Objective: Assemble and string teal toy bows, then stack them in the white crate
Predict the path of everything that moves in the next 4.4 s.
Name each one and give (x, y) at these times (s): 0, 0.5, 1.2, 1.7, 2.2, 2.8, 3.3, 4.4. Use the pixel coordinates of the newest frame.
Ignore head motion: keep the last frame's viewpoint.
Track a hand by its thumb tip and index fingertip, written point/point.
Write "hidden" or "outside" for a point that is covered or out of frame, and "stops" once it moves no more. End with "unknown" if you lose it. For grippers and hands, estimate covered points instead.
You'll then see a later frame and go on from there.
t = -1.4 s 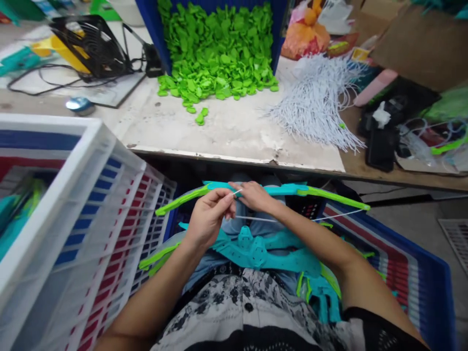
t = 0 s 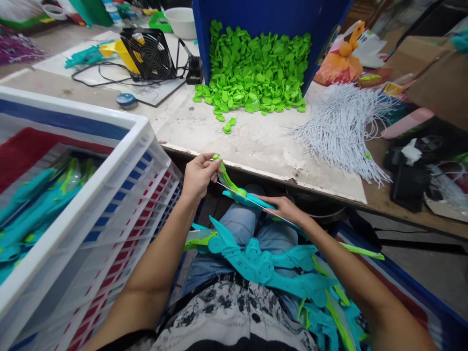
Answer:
teal toy bow with green tips: (271, 208) (265, 211) (282, 222) (285, 226) (287, 228) (289, 232) (284, 230) (280, 212)
white bowstring: (263, 209) (256, 205) (242, 186) (239, 187) (242, 186) (245, 186) (247, 187) (280, 256)
left hand: (225, 160)/(218, 157) (226, 174)/(223, 170) (244, 185)/(251, 187) (240, 183)/(237, 182) (243, 181)/(239, 182) (250, 184)/(244, 186) (251, 191)/(247, 190) (246, 208)/(242, 212)
right hand: (264, 210)/(257, 197) (228, 173)/(228, 173) (248, 193)/(245, 195) (245, 184)/(241, 185) (246, 192)/(240, 192) (250, 188)/(241, 181) (251, 187)/(247, 191) (266, 206)/(261, 185)

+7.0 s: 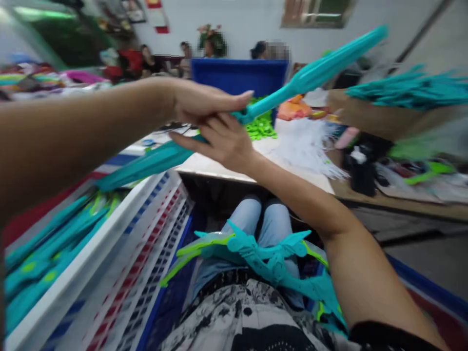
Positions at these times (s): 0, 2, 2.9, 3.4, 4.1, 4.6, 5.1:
teal toy bow with green tips: (272, 265) (262, 252) (254, 217) stops
small green plastic cap: hidden hidden hidden hidden hidden (265, 176) (258, 211)
handful of green plastic caps: hidden hidden (226, 137) (225, 136) (245, 153) stops
right hand: (199, 136)/(171, 134) (271, 273)/(260, 247) (223, 155)/(224, 145) (230, 136)/(233, 130) (260, 160)/(259, 161) (265, 178)/(262, 175) (260, 216)/(256, 212)

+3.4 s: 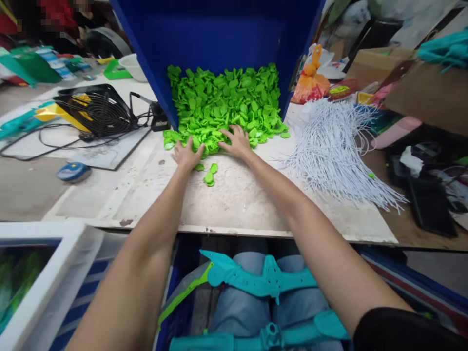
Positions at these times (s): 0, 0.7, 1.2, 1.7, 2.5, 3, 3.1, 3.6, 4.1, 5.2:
teal toy bow with green tips: (271, 280) (271, 280) (271, 280) (279, 280) (281, 282) (282, 280) (281, 275) (285, 286) (285, 286) (291, 281)
teal toy bow with green tips: (271, 336) (271, 336) (271, 336) (271, 336) (271, 336) (271, 336) (278, 337) outside outside outside
small green plastic cap: hidden hidden (290, 221) (287, 289) (286, 290) (284, 283) (284, 278) (286, 285) (286, 285) hidden
small green plastic cap: hidden hidden hidden hidden hidden hidden hidden hidden (276, 199) (289, 237)
handful of green plastic caps: (211, 143) (249, 177) (248, 173) stops
left hand: (202, 145)/(189, 137) (243, 200)/(231, 175) (273, 246)/(268, 231) (291, 272)/(289, 271) (294, 284)/(290, 271) (292, 276)/(285, 263) (291, 272)/(284, 258) (293, 337)/(290, 315) (282, 341)/(281, 321) (305, 286)/(293, 281)
right hand: (220, 143)/(222, 131) (278, 191)/(274, 189) (291, 227)/(283, 217) (291, 301)/(282, 285) (284, 296)/(282, 262) (297, 320)/(294, 296) outside/(307, 344) (260, 211)/(256, 204) (290, 211)/(291, 212) (309, 273)/(302, 258)

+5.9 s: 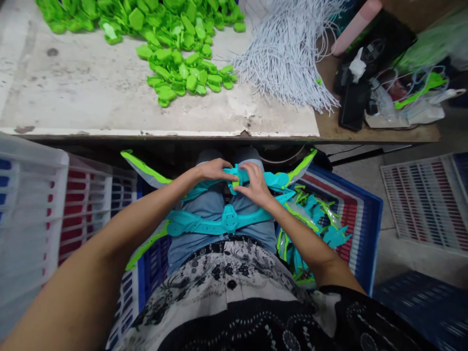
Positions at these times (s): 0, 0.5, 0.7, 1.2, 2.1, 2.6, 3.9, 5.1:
teal toy bow with green tips: (230, 220) (230, 220) (230, 220) (228, 218) (240, 223) (239, 217) (233, 221) (235, 218)
small green plastic cap: (235, 183) (233, 169) (229, 176) (230, 181) stops
small green plastic cap: hidden hidden hidden hidden (256, 183) (240, 219) hidden hidden
left hand: (238, 179)/(231, 177) (230, 182)/(237, 172) (224, 191)/(235, 181) (235, 212)/(230, 210) (233, 231)/(240, 213) (236, 206)/(236, 205) (237, 236)/(240, 208) (237, 210)/(234, 213)
right hand: (233, 187)/(236, 169) (240, 201)/(238, 193) (238, 183)/(235, 181) (179, 80)/(182, 73) (255, 190)/(252, 181) (244, 228)/(238, 220) (163, 102)/(173, 97) (226, 169)/(222, 161)

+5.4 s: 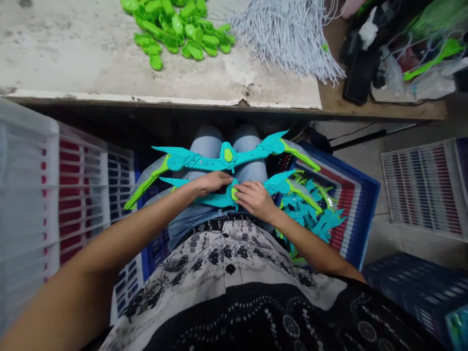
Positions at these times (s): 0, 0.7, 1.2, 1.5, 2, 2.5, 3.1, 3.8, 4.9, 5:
teal toy bow with green tips: (227, 158) (227, 158) (223, 159) (219, 155) (213, 154) stops
teal toy bow with green tips: (233, 194) (231, 192) (230, 185) (222, 184) (222, 184) (222, 184) (222, 184) (220, 184) (232, 189) (232, 189)
white bowstring: hidden hidden hidden hidden hidden hidden (283, 141) (273, 132) (245, 206) (248, 206)
white bowstring: hidden hidden hidden hidden hidden hidden (278, 135) (267, 142) (280, 149) (288, 150)
small green plastic cap: (234, 194) (232, 196) (230, 183) hidden hidden hidden (230, 185) stops
left hand: (238, 181)/(233, 186) (239, 192)/(236, 185) (236, 158)/(235, 150) (236, 166)/(232, 150) (219, 166)/(226, 150) (220, 165)/(226, 150) (273, 187)/(275, 187) (302, 187)/(303, 189) (205, 204)/(204, 201) (264, 193)/(258, 183)
right hand: (238, 202)/(233, 197) (230, 198)/(233, 180) (232, 179)/(231, 168) (283, 61)/(278, 68) (279, 51)/(281, 50) unknown

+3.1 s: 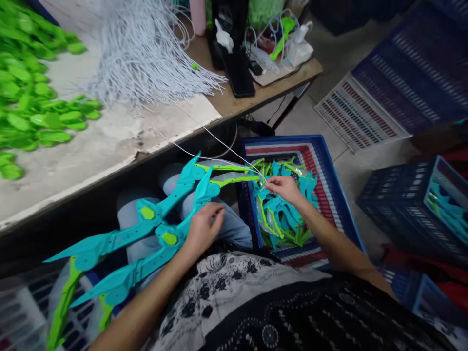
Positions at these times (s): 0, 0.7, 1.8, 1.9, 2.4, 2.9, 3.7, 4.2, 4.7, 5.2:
teal toy bow with green tips: (148, 216) (148, 216) (148, 216) (148, 216) (148, 216) (148, 216) (151, 212) (151, 213) (152, 212) (157, 212)
teal toy bow with green tips: (170, 242) (170, 240) (178, 243) (178, 243) (177, 231) (179, 246) stops
white bowstring: (227, 148) (214, 144) (228, 226) (230, 225) (231, 225) (222, 240) stops
white bowstring: (201, 158) (199, 167) (210, 169) (213, 169) (216, 162) (211, 163) (208, 165) (206, 165) (233, 175) (144, 214)
left hand: (220, 211)/(224, 207) (256, 185)/(258, 186) (158, 277)/(162, 269) (205, 231)/(201, 218) (256, 180)/(255, 190) (232, 183)/(234, 186) (246, 173)/(250, 176) (249, 174)/(250, 175) (211, 182)/(210, 184) outside
right hand: (265, 184)/(267, 185) (261, 181)/(259, 181) (272, 178)/(274, 180) (270, 171)/(271, 172) (255, 175)/(255, 172) (255, 166)/(253, 168) (250, 168)/(249, 169) (250, 172)/(247, 171) (249, 174)/(255, 158) (250, 176)/(252, 161)

